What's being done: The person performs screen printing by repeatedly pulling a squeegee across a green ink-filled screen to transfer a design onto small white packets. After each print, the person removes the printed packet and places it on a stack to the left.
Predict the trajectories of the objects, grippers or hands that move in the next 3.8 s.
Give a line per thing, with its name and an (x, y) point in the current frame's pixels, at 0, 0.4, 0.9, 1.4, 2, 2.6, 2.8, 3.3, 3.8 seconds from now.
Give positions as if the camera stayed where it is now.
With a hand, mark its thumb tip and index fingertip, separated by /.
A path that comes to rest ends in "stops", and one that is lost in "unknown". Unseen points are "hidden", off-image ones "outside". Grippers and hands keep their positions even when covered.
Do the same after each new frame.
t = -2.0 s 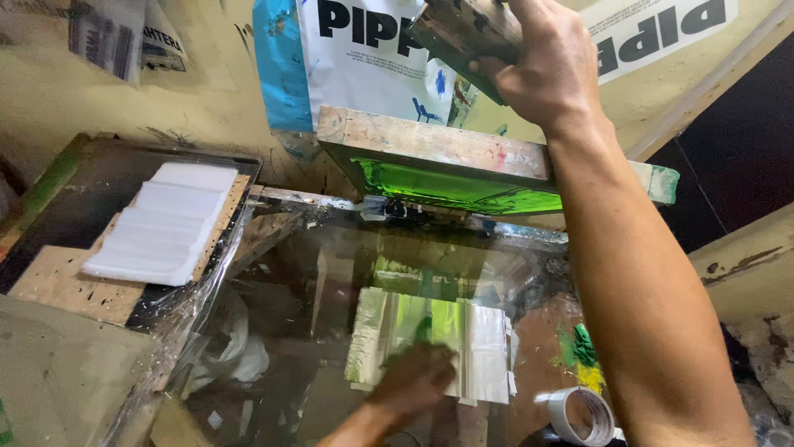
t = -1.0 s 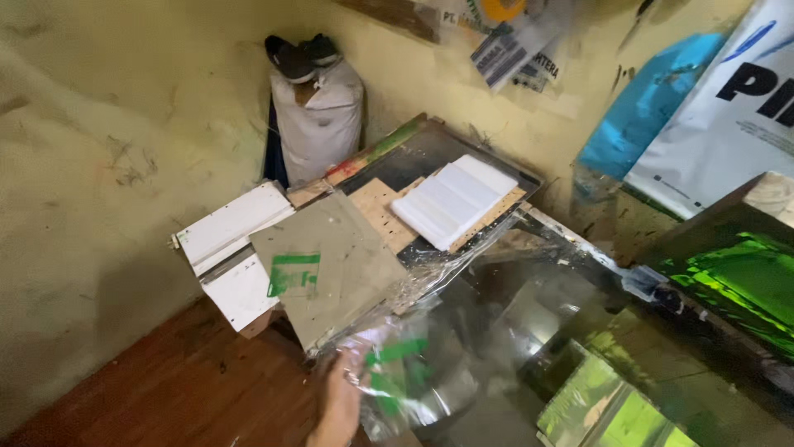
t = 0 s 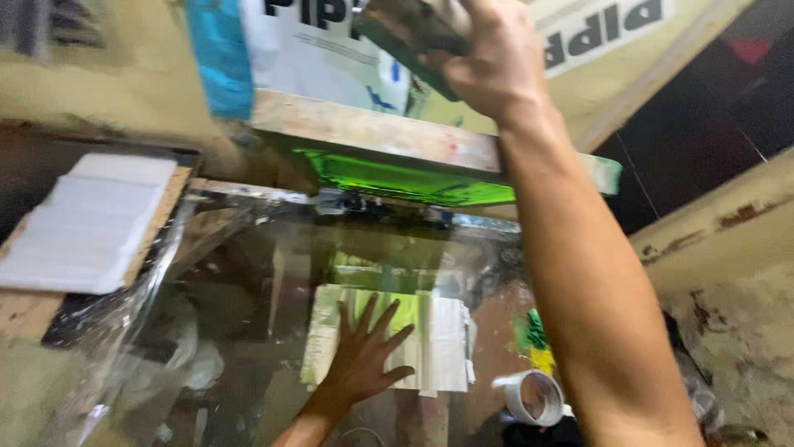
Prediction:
wooden squeegee: (416, 40) (403, 35) (407, 32) (403, 37) (404, 108) (402, 93) (404, 86) (409, 221) (373, 242)
wooden screen frame with green ink: (422, 155) (415, 151) (419, 152) (432, 178) (415, 245) (411, 235) (414, 231) (389, 300) hidden
left hand: (416, 378)/(414, 332) (419, 378)/(413, 330) (439, 388)/(443, 343) (319, 280)/(323, 251) (319, 400)/(326, 373) (321, 390)/(326, 370) (320, 388)/(319, 357) (304, 409)/(300, 396) unknown
right hand: (426, 63)/(451, 12) (418, 60)/outside (421, 57)/outside (418, 85)/(431, 21) (421, 144)/(436, 102) (423, 141)/(433, 89) (421, 137)/(434, 83) (414, 260)/(428, 219) (380, 265)/(375, 235)

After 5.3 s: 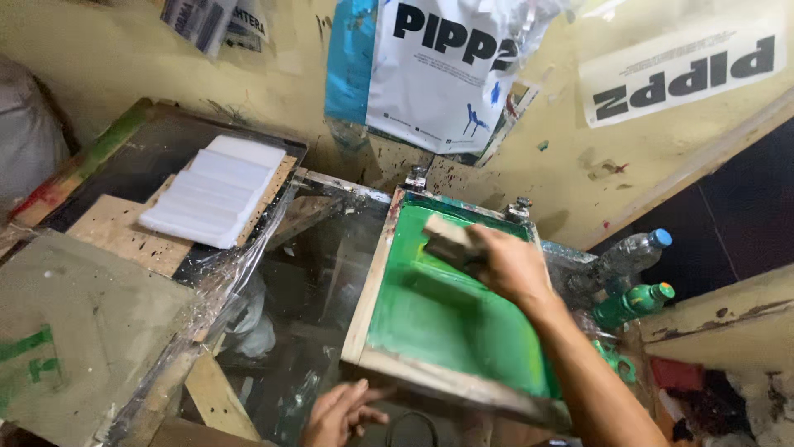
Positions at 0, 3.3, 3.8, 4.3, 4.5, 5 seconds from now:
wooden squeegee: (457, 245) (537, 100) (467, 247) (427, 280) (414, 344) (410, 364)
wooden screen frame with green ink: (457, 304) (502, 217) (447, 312) stops
left hand: (363, 387)/(376, 394) (279, 292)/(319, 265) (383, 414)/(383, 394) (369, 394)/(361, 406) (370, 400)/(351, 414) (368, 407)/(365, 415)
right hand: (470, 273)/(470, 240) (574, 148)/(565, 94) (474, 268)/(478, 245) (441, 299)/(436, 279) (438, 354)/(426, 332) (436, 383)/(423, 359)

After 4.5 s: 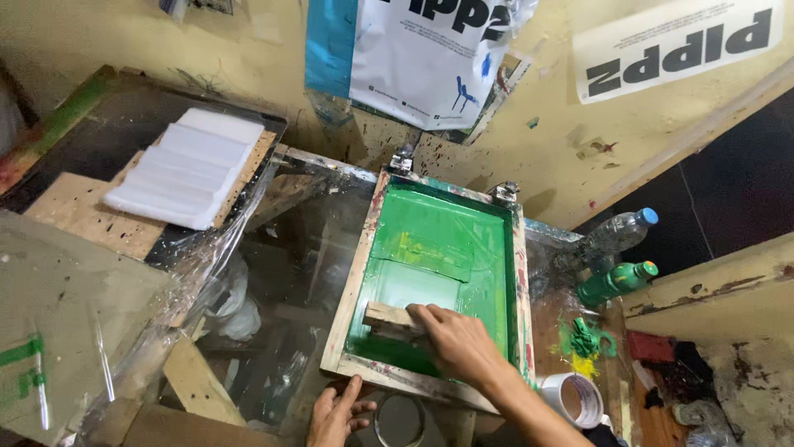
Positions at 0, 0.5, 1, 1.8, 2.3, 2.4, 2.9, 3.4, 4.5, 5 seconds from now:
wooden squeegee: (399, 324) (396, 344) (421, 245) (534, 29) (530, 35) (530, 30) (529, 35) (529, 33) hidden hidden
wooden screen frame with green ink: (434, 288) (433, 286) (431, 291) (523, 150) (521, 149) (521, 147) (521, 150) (522, 149) hidden hidden
clear plastic bag: hidden hidden hidden (411, 314) (413, 317) (412, 317) (414, 317) (429, 301) (140, 260) (46, 259)
left hand: (356, 380)/(338, 394) (355, 387)/(352, 395) (356, 384)/(353, 397) (380, 288)/(382, 266) (391, 284)/(386, 271) (392, 281)/(383, 267) (395, 286)/(396, 280) (462, 322)/(470, 321) (61, 218)/(54, 207) outside
right hand: (424, 334)/(412, 312) (422, 362)/(409, 339) (434, 257)/(427, 233) (543, 52)/(584, 6) (539, 51)/outside (540, 53)/outside (542, 57)/outside (541, 58)/outside unknown

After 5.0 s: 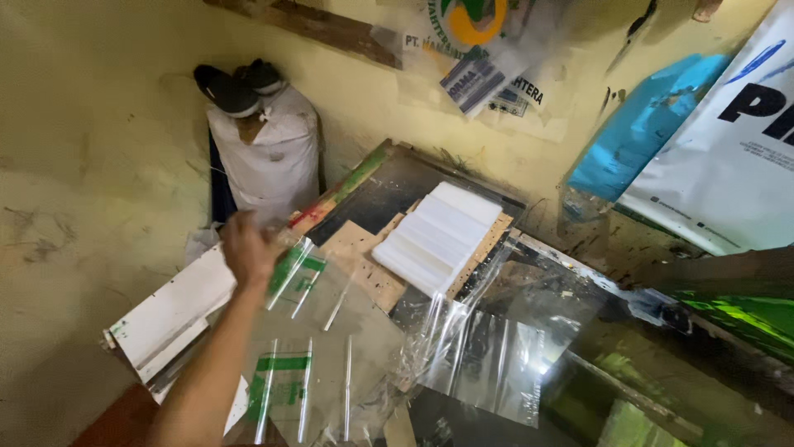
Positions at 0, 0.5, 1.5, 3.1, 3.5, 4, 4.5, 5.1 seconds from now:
wooden squeegee: hidden hidden outside hidden outside outside outside (700, 373)
clear plastic bag: (484, 360) (463, 360) outside outside outside outside outside outside
left hand: (274, 238)/(263, 224) outside/(521, 442) outside outside outside outside outside outside

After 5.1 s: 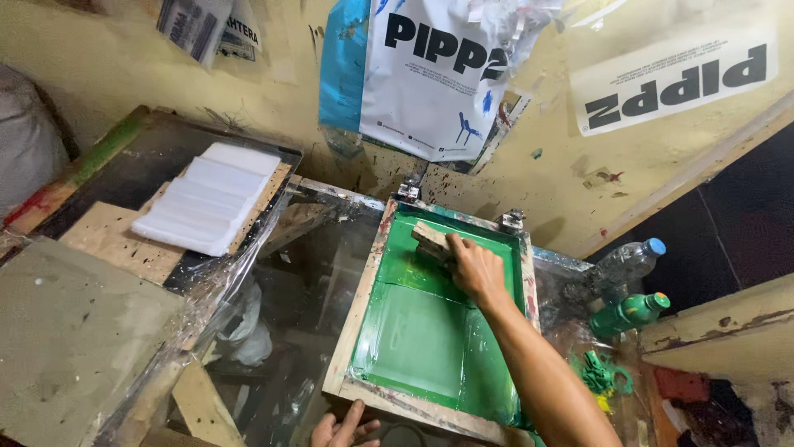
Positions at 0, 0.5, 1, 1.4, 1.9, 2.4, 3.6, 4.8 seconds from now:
wooden squeegee: (440, 246) (404, 350) (400, 368) (426, 274) (521, 99) (517, 56) hidden (501, 83)
wooden screen frame with green ink: (440, 323) (439, 316) (440, 318) (438, 322) (504, 223) (528, 179) hidden (507, 178)
clear plastic bag: (427, 333) (427, 333) (427, 333) (427, 333) (427, 333) (420, 338) (122, 369) (122, 369)
clear plastic bag: hidden hidden hidden hidden hidden hidden (352, 277) (420, 355)
left hand: (359, 405)/(343, 426) (350, 410)/(339, 428) (353, 417)/(355, 423) (355, 411)/(362, 424) (385, 267)/(409, 256) (391, 308)/(386, 310) (13, 372)/outside (488, 406)/(496, 362)
right hand: (458, 266)/(452, 244) (426, 364)/(421, 342) (435, 388)/(416, 361) (438, 287)/(433, 267) (528, 133)/(556, 100) (524, 87)/(551, 34) unknown

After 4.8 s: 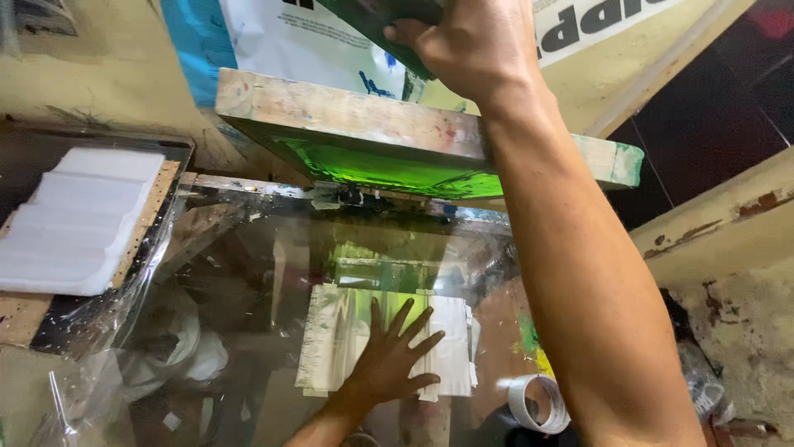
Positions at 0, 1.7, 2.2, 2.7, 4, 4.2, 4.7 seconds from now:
wooden squeegee: (385, 22) (386, 227) (364, 218) (343, 352) (403, 100) outside (407, 7)
wooden screen frame with green ink: (416, 143) (383, 287) (380, 304) hidden (398, 237) (436, 160) (435, 138)
clear plastic bag: (370, 341) hidden hidden hidden (352, 339) (352, 339) (363, 333)
left hand: (441, 384)/(444, 337) (292, 388)/(311, 378) (301, 398)/(294, 427) unknown
right hand: (393, 31)/outside (403, 263)/(409, 214) (384, 243)/(376, 219) (374, 356)/(360, 337) (446, 149)/(438, 106) (422, 37)/outside (414, 19)/outside

